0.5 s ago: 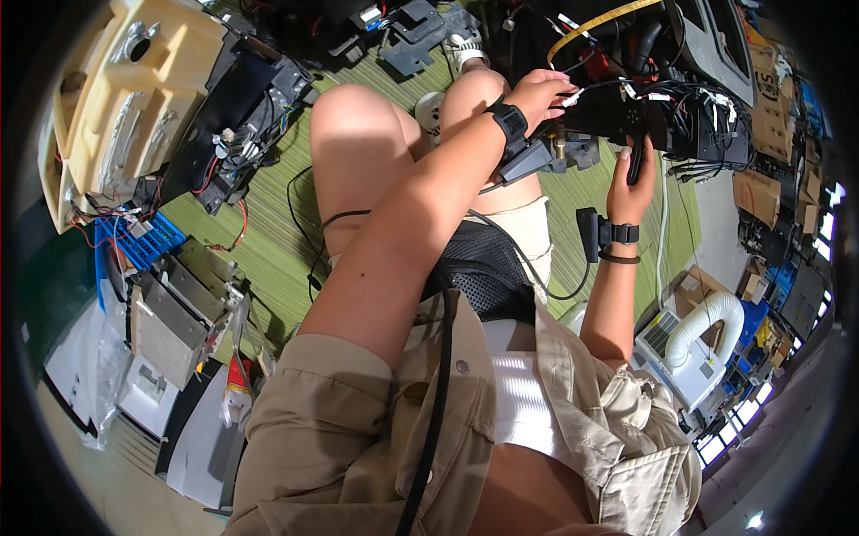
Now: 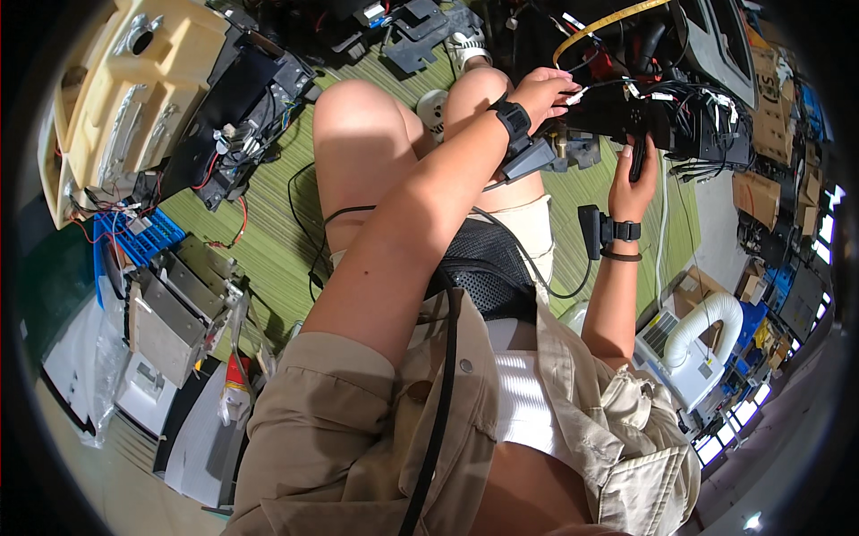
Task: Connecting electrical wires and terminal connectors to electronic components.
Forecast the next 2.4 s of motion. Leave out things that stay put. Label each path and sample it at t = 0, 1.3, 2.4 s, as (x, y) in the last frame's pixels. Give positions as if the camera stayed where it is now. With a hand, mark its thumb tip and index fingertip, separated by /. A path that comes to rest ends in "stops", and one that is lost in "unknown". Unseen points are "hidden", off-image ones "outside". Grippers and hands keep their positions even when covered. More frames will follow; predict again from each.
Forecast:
black electric screwdriver: (638, 154) (641, 163) (642, 183)
right hand: (628, 149)/(646, 135) (632, 158)/(648, 142) (634, 184)/(651, 168)

